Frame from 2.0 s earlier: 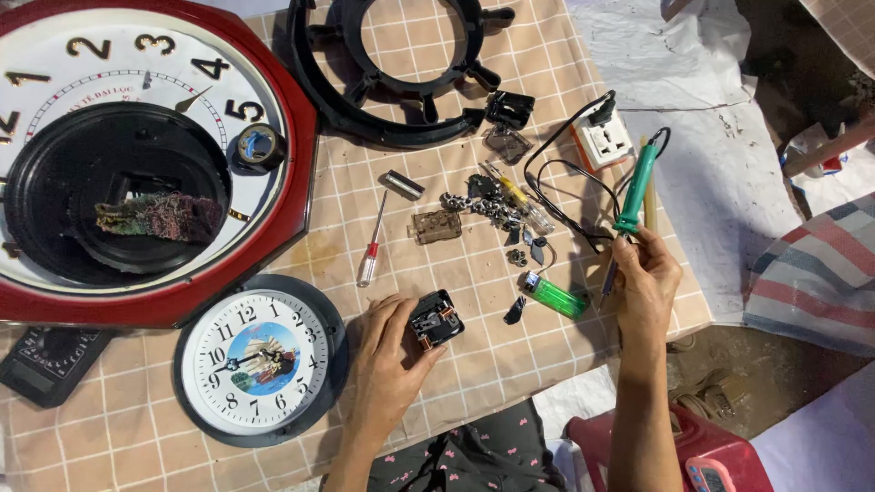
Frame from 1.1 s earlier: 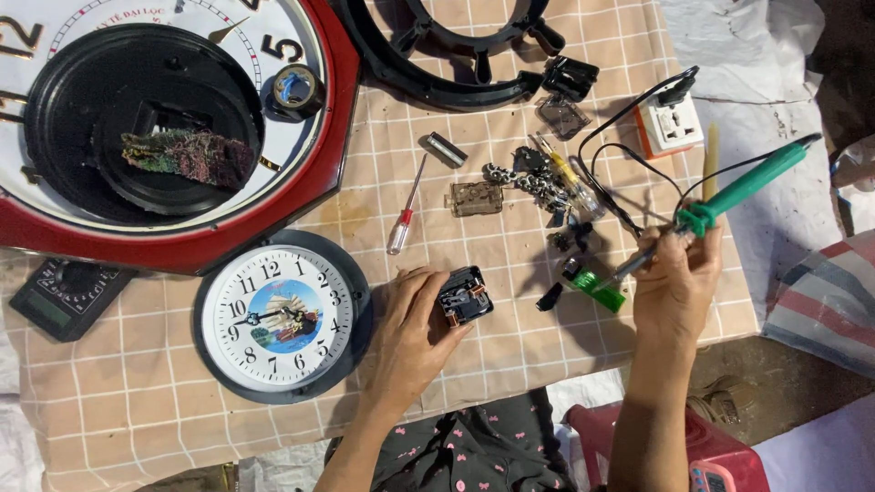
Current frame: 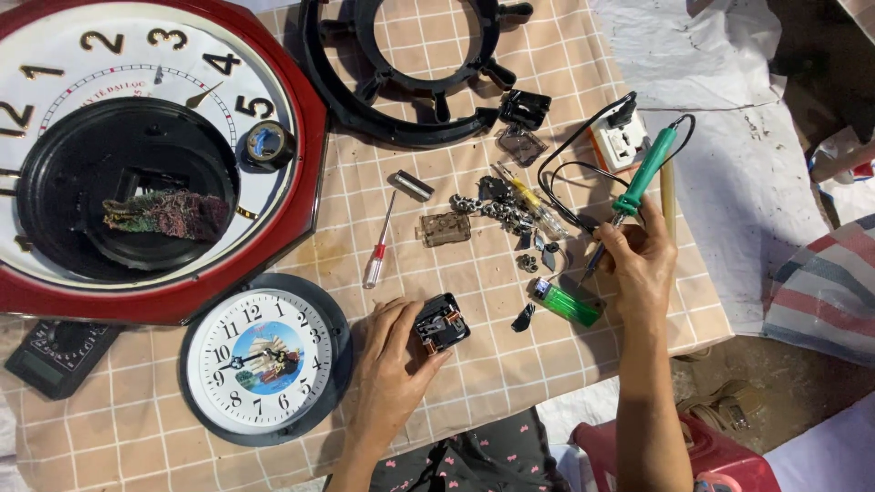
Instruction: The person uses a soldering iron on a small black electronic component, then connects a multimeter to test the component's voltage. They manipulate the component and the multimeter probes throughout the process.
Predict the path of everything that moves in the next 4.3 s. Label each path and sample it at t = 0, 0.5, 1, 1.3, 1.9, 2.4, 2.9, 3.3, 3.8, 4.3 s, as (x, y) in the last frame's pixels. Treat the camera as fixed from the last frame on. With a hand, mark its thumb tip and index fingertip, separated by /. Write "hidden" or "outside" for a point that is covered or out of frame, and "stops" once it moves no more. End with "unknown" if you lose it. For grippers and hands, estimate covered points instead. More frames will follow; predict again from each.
green soldering iron: (634, 191) (634, 194) (669, 200) (622, 227) (553, 231) (547, 232) (546, 233) (549, 237) (571, 232) (614, 200)
left hand: (446, 349)/(421, 302) (448, 345)/(424, 300) (445, 340)/(422, 298) (447, 340)/(418, 294) (442, 335)/(415, 290) (442, 331)/(414, 289) (442, 330)/(414, 287) (442, 333)/(414, 290) (441, 333)/(413, 291) (438, 341)/(414, 296)
right hand: (606, 224)/(641, 192) (608, 226)/(648, 191) (634, 221)/(653, 211) (576, 246)/(590, 225) (510, 249)/(513, 229) (507, 247)/(511, 225) (503, 248)/(510, 227) (502, 252)/(512, 230) (533, 245)/(536, 218) (598, 226)/(616, 206)

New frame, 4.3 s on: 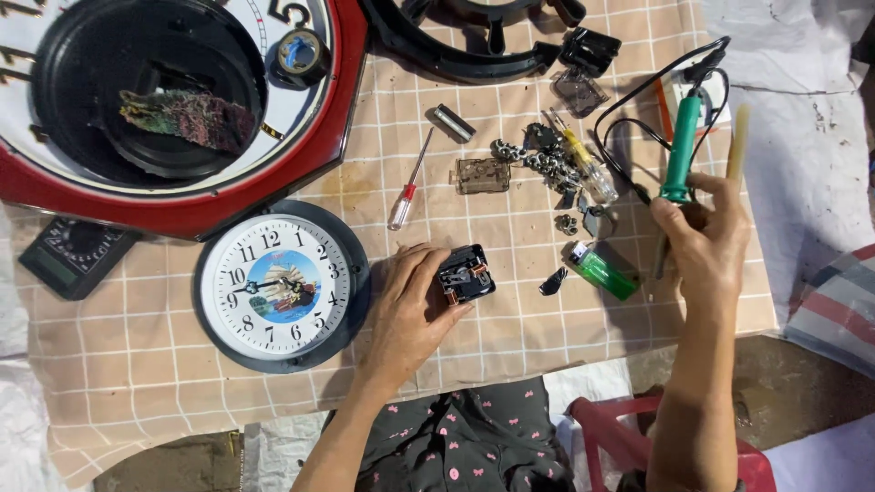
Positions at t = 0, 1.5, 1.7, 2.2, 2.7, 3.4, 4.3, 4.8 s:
small black clock movement: (465, 275) (458, 290) (475, 269) stops
left hand: (467, 303)/(448, 251) (466, 322)/(442, 265) (479, 297)/(464, 241) (484, 293)/(467, 233) (484, 300)/(464, 230) (279, 337)/(213, 304) (29, 265)/outside (57, 221)/(49, 214)
right hand: (657, 201)/(681, 182) (545, 266)/(539, 256) (552, 266)/(545, 258) (552, 265)/(543, 261) (553, 264)/(541, 262) (564, 268)/(553, 261) (572, 262)/(569, 252) (574, 263)/(570, 252)

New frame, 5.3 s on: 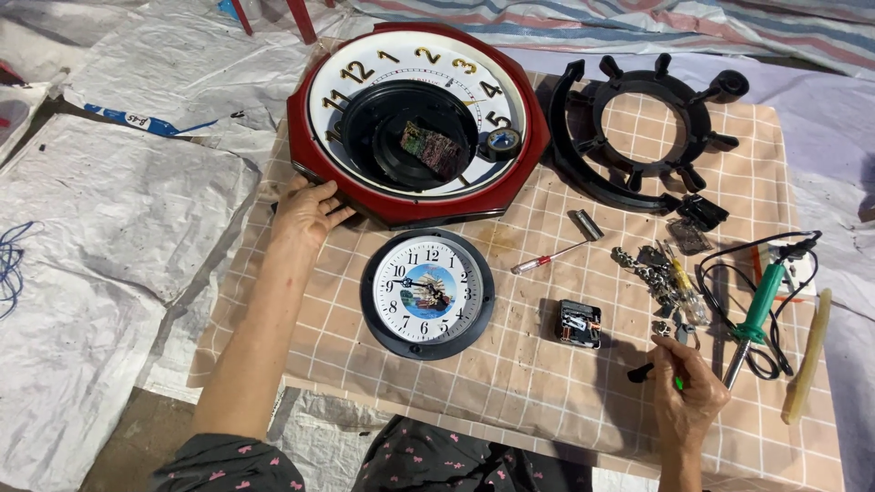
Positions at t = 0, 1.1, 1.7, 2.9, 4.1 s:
black multimeter: hidden (313, 216) (335, 237) (319, 247) (319, 247)
large red-framed wall clock: (416, 123) (417, 123) (417, 123) (415, 129) (415, 94)
left hand: (339, 189)/(311, 175) (301, 204)/(287, 177) (339, 261)/(308, 222) (314, 143)/(306, 140) (287, 106)/(266, 86)
right hand: (660, 349)/(660, 338) (662, 348)/(661, 338) (668, 351)/(663, 341) (544, 188)/(549, 186) (548, 117)/(543, 127)

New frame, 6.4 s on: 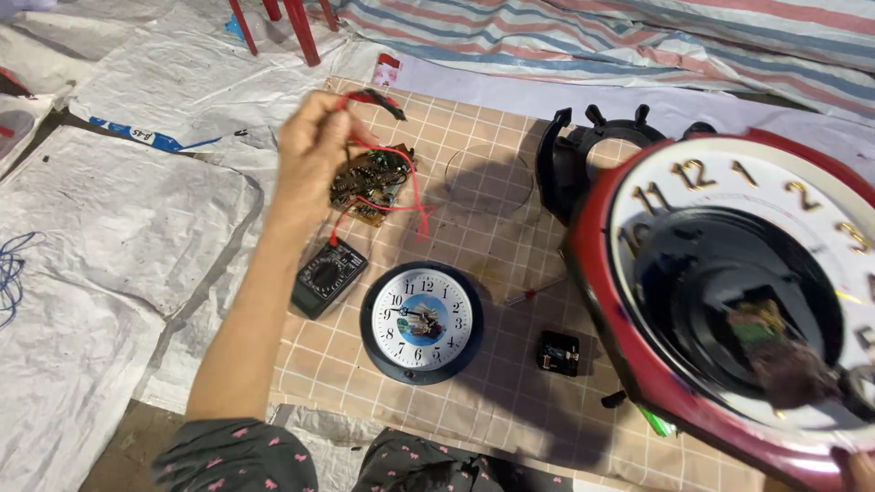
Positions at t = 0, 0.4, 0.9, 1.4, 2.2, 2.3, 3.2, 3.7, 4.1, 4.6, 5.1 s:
red and black multimeter probes: (358, 104) (266, 193) (166, 255) (234, 262) (319, 287) (326, 276) (506, 237) (707, 347) (661, 359) (672, 334) (658, 419)
large red-framed wall clock: (749, 290) (610, 204) (536, 167) (507, 168) (501, 175) stops
left hand: (343, 117)/(352, 118) (239, 207)/(251, 208) (133, 283)/(136, 273) (187, 280)/(193, 274) (277, 291)/(304, 286) (295, 277)/(321, 270) (501, 230)/(504, 232) (352, 241)/(380, 192) (415, 265)/(422, 234) (361, 226)/(360, 223) (357, 204)/(353, 198)
right hand: (874, 442)/outside (689, 318)/(708, 304) (605, 248)/(631, 220) (563, 234)/(595, 212) (556, 246)/(574, 232) (555, 250)/(567, 238) (487, 263)/(494, 258) (676, 344)/(659, 331) (660, 353)/(646, 343) (640, 323)/(636, 328) (663, 407)/(627, 399)

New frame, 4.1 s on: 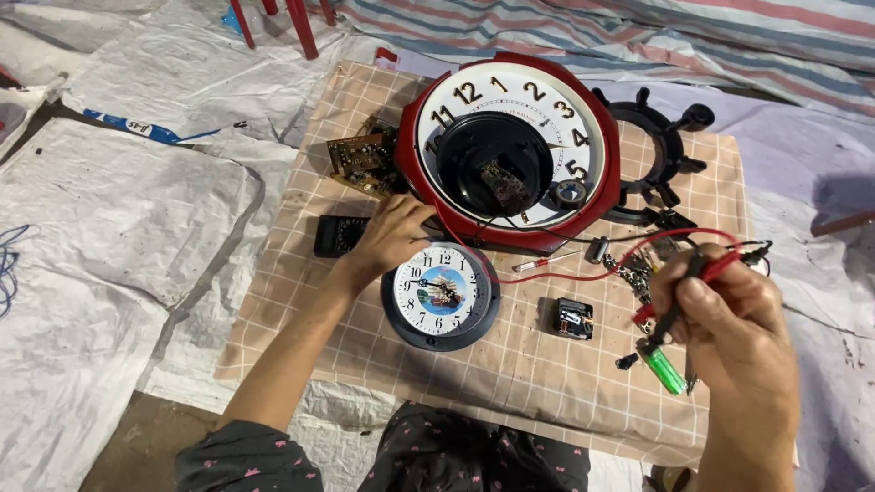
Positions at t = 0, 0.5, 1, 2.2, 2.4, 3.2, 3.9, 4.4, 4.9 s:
small black clock movement: (574, 318) (574, 318) (574, 318) (574, 318) (574, 318) (574, 318) (583, 312) (588, 303) (588, 303)
red and black multimeter probes: (684, 291) (678, 294) (673, 364) (676, 336) (675, 330) (627, 362) (615, 282) (612, 266) (609, 273)
left hand: (428, 240)/(434, 210) (380, 196)/(379, 194) (371, 180)/(367, 174) (570, 320)/(577, 310) (528, 294)/(538, 284) (574, 190)/(589, 156) (586, 298)/(591, 280) (595, 288)/(592, 272) (590, 292)/(585, 258)
right hand: (683, 285)/(668, 280) (648, 286)/(643, 292) (678, 351)/(642, 349) (642, 338)/(645, 335) (654, 325)/(647, 319) (639, 339)/(627, 335) (620, 259)/(617, 257) (600, 251)/(595, 247) (599, 257)/(593, 253)

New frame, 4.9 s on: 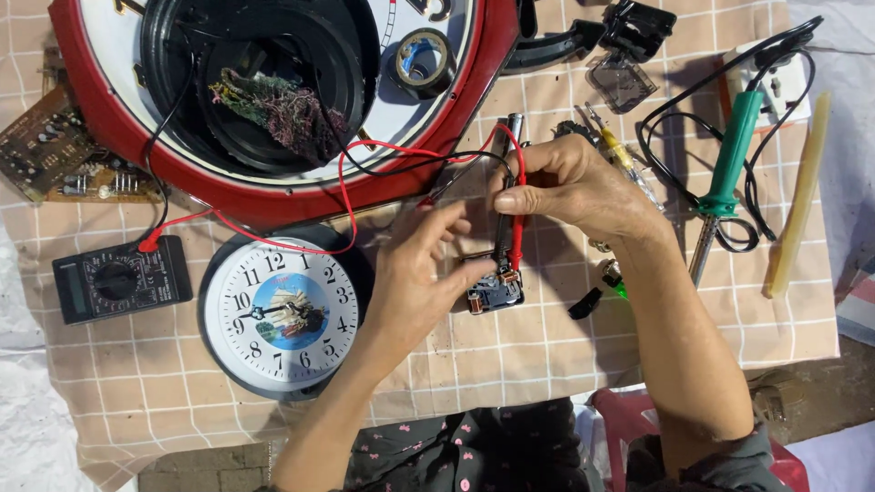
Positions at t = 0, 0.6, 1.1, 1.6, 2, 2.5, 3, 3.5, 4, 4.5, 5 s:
left hand: (492, 263)/(470, 204) (481, 319)/(480, 229) (481, 316)/(482, 232) (481, 315)/(486, 234) (482, 313)/(493, 252) (481, 311)/(493, 260) (477, 310)/(491, 270) (476, 309)/(491, 273) (480, 308)/(494, 270) (481, 314)/(483, 254) (191, 331)/(151, 296)
right hand: (487, 205)/(479, 195) (498, 205)/(490, 196) (503, 208)/(497, 200) (508, 202)/(499, 199) (505, 200)/(497, 201) (510, 196)/(503, 201) (508, 197)/(497, 196) (507, 199)/(492, 195) (509, 201)/(491, 193) (506, 205)/(502, 201) (510, 204)/(511, 204)

